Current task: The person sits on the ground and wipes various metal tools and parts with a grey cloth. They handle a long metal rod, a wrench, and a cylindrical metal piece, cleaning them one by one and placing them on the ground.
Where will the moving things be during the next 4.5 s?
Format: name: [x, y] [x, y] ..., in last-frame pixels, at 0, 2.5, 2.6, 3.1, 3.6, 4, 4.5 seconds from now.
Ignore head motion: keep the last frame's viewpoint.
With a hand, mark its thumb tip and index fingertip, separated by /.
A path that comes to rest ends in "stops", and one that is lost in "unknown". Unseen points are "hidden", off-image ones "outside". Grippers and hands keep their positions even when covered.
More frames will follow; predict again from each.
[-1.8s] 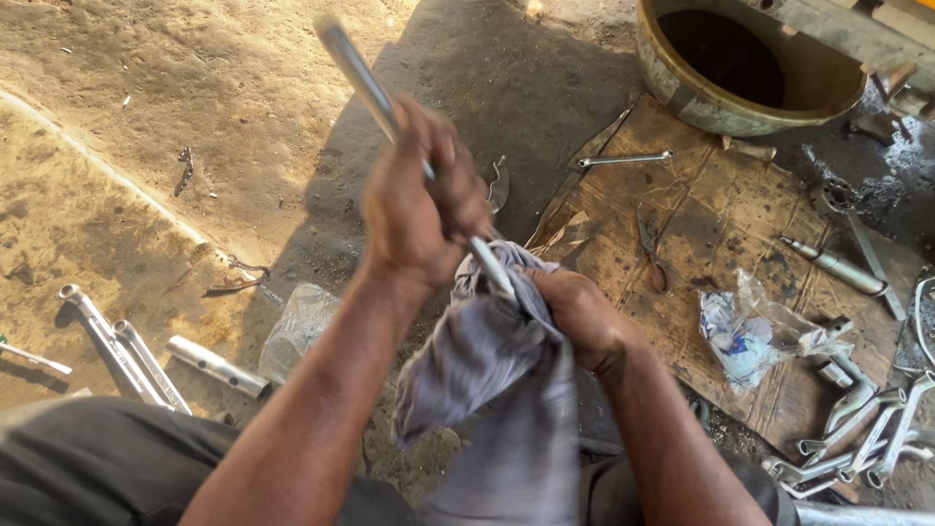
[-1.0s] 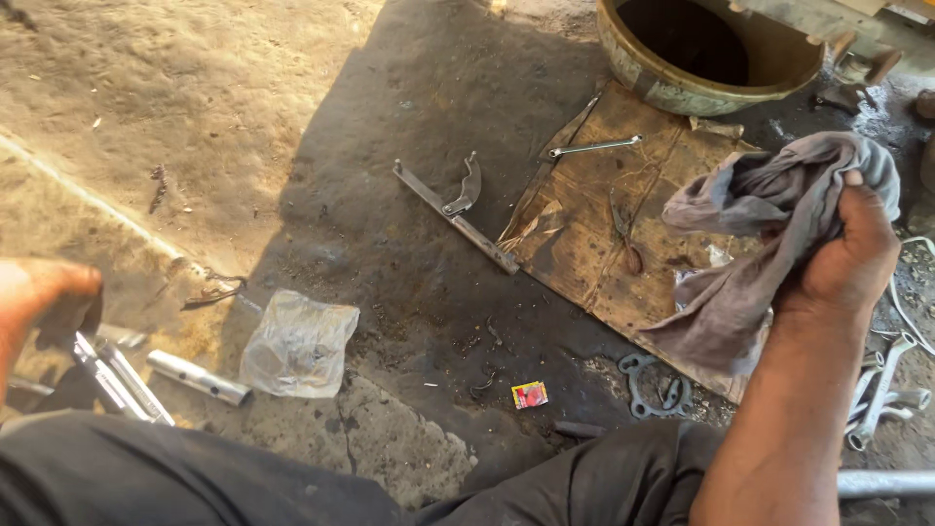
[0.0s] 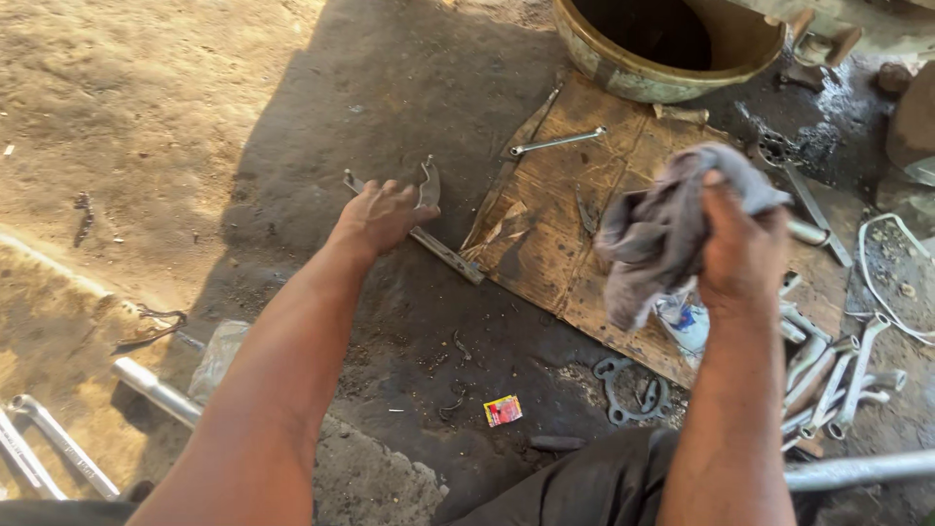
grey cloth: [672, 226] [495, 221] [491, 247] [527, 292] [527, 231] [482, 286] [481, 279]
hinged two-jaw holder wrench: [416, 231] [469, 294] [454, 306] [452, 250] [292, 219] [277, 222] [343, 231]
left hand: [406, 221]/[434, 215] [477, 287]/[484, 292] [475, 298]/[483, 303] [482, 251]/[499, 253] [396, 204]/[402, 215] [372, 198]/[391, 208] [406, 208]/[416, 221]
right hand: [708, 177]/[701, 168] [556, 258]/[544, 232] [508, 269]/[515, 239] [536, 242]/[515, 222] [537, 223]/[506, 223] [468, 268]/[476, 235] [489, 252]/[495, 242]

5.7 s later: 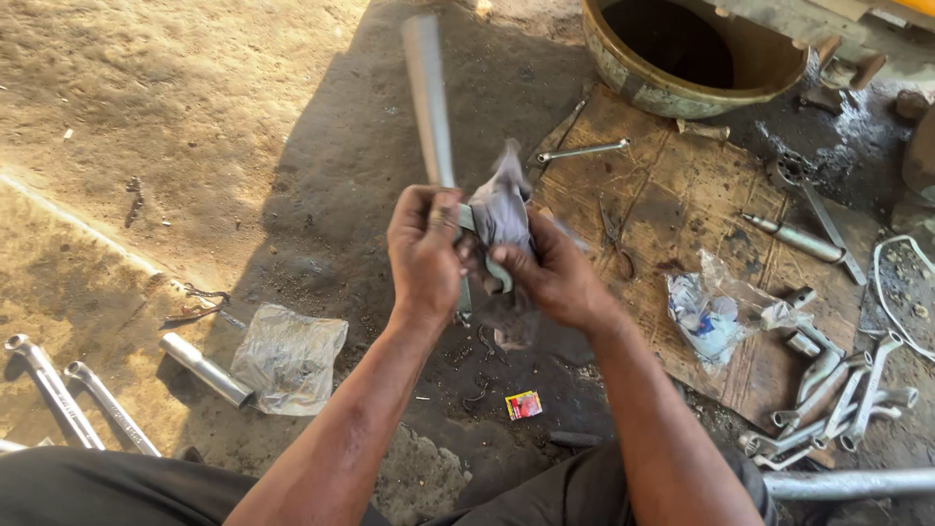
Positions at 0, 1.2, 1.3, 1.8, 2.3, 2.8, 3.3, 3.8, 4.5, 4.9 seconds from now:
grey cloth: [505, 226] [483, 278] [515, 301] [505, 312] [593, 244] [524, 249] [604, 244] [514, 268] [507, 269] [538, 213]
hinged two-jaw holder wrench: [446, 197] [445, 219] [470, 226] [472, 227] [428, 224] [366, 219] [348, 203] [421, 203] [389, 193] [519, 228]
left hand: [443, 192]/[450, 202] [422, 191]/[463, 200] [446, 198]/[485, 210] [450, 203]/[495, 218] [366, 163]/[415, 190] [270, 168]/[341, 184] [248, 165]/[323, 176] [387, 194]/[434, 204] [423, 179]/[439, 181] [514, 288]/[512, 279]
right hand: [503, 257]/[499, 235] [492, 252]/[496, 232] [503, 241]/[504, 219] [487, 236]/[499, 220] [636, 200]/[643, 183] [591, 208]/[595, 193] [627, 206]/[603, 195] [559, 209]/[545, 206] [510, 251]/[520, 236] [522, 237]/[561, 193]

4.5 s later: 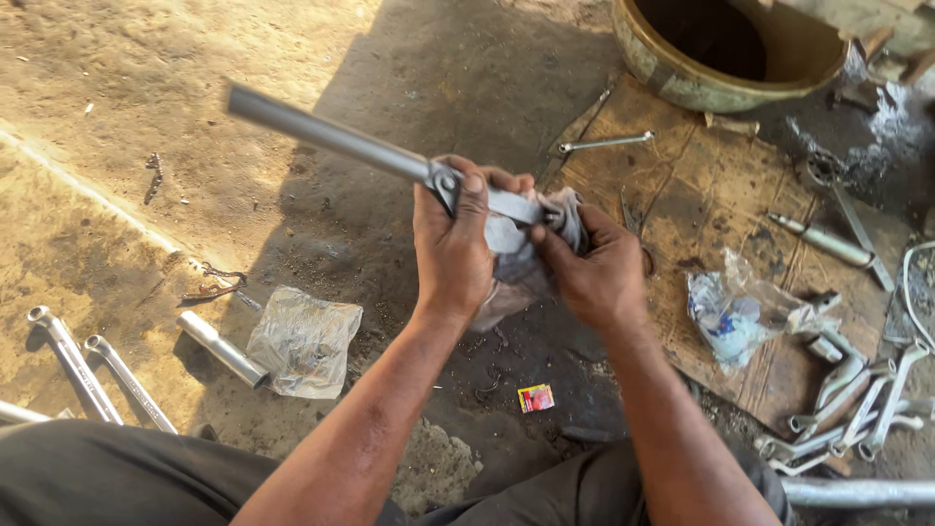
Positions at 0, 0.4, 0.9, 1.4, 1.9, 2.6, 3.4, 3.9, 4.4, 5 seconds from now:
grey cloth: [533, 260] [569, 205] [626, 187] [762, 216] [617, 284] [711, 191] [818, 234] [763, 226] [882, 242] [694, 220]
hinged two-jaw holder wrench: [431, 175] [550, 219] [618, 284] [576, 261] [569, 245] [643, 318] [607, 289] [92, 236] [108, 333] [108, 333]
left hand: [459, 163]/[474, 166] [541, 280]/[538, 271] [634, 306]/[629, 323] [602, 300]/[574, 287] [571, 285]/[549, 167] [654, 358]/[651, 281] [598, 282]/[600, 292] [117, 175]/[121, 176] unknown
right hand: [538, 242]/[548, 227] [552, 228]/[593, 185] [671, 207]/[648, 192] [802, 196]/[791, 194] [593, 228]/[599, 188] [796, 187]/[766, 174] [866, 222]/[831, 187] [862, 211]/[836, 166] outside [743, 209]/[734, 205]

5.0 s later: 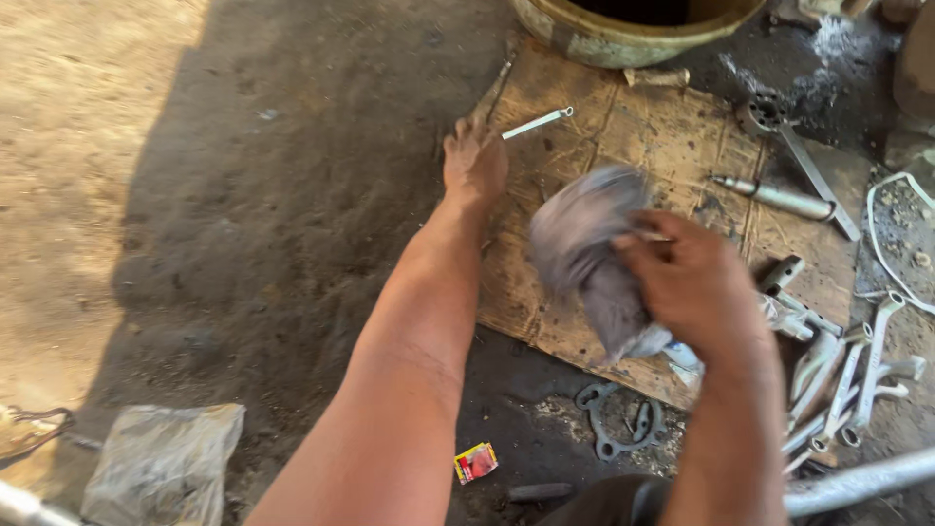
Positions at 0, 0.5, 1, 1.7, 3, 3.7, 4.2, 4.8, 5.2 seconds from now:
grey cloth: [592, 248] [536, 271] [362, 342] [503, 254] [386, 349] [393, 302] [432, 334] [459, 318] [431, 332]
small ring spanner: [526, 127] [472, 207] [397, 287] [475, 359] [238, 297] [234, 306] [355, 313] [349, 321] [347, 371]
left hand: [491, 151]/[491, 137] [442, 224]/[431, 222] [374, 382]/[379, 355] [459, 393]/[462, 400] [227, 288]/[255, 272] [211, 299]/[235, 280] [345, 327]/[361, 319] [359, 340]/[356, 324] [406, 365]/[398, 329]
right hand: [643, 231]/[634, 222] [577, 264]/[566, 203] [412, 324]/[395, 311] [561, 217]/[539, 211] [393, 337]/[393, 288] [392, 316]/[401, 283] [473, 262]/[427, 255] [507, 266]/[495, 239] [468, 247]/[460, 250]

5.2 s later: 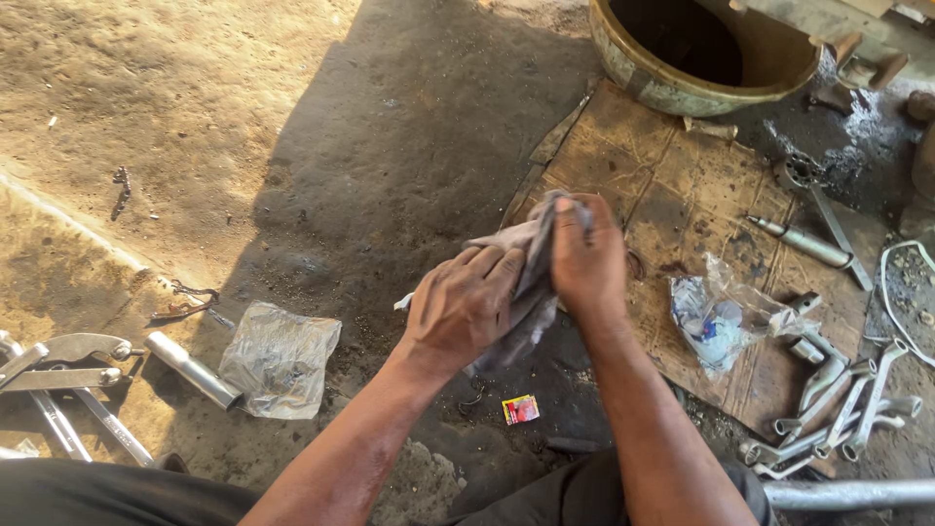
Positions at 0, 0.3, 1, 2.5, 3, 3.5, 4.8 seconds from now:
grey cloth: [526, 270] [542, 261] [498, 338] [630, 237] [823, 221] [912, 292] [708, 222]
small ring spanner: [467, 278] [485, 232] [482, 236] [150, 223] [83, 318] stops
red-handled long-nose pliers: hidden hidden hidden hidden hidden [617, 226] [575, 222]
left hand: [518, 277]/[519, 246] [493, 233]/[499, 225] [470, 222]/[483, 229] [216, 237]/[233, 237] [125, 297]/[151, 286] [636, 233]/[594, 215] [566, 237]/[574, 228]
right hand: [574, 202]/[561, 209] [594, 219]/[566, 212] [511, 261]/[479, 260] [694, 200]/[675, 191] outside/[927, 198] outside [788, 183]/[744, 181]

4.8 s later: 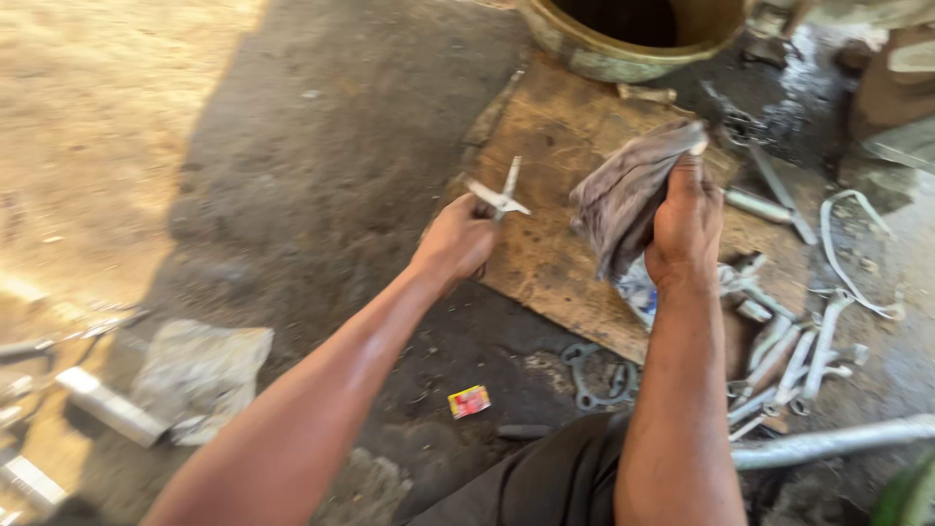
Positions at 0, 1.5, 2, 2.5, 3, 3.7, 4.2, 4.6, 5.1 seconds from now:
grey cloth: [628, 193] [450, 267] [488, 258] [471, 250] [455, 269] [504, 222] [500, 225] [436, 238] [473, 258]
red-handled long-nose pliers: [500, 205] [421, 260] [436, 275] [431, 285] [436, 281] [436, 262] [397, 222] [410, 229] [381, 231]
left hand: [491, 220]/[500, 210] [428, 274]/[423, 269] [441, 285]/[429, 287] [435, 304]/[423, 298] [443, 299]/[428, 300] [446, 277]/[426, 288] [406, 231]/[408, 244] [407, 242]/[413, 235] [364, 214]/[380, 215]
right hand: [698, 147]/[658, 148] [439, 243]/[457, 205] [489, 206]/[494, 219] [462, 238]/[462, 225] [445, 235]/[454, 214] [530, 187]/[550, 178] [519, 193]/[526, 187] [416, 244]/[413, 221] [501, 196]/[504, 209]

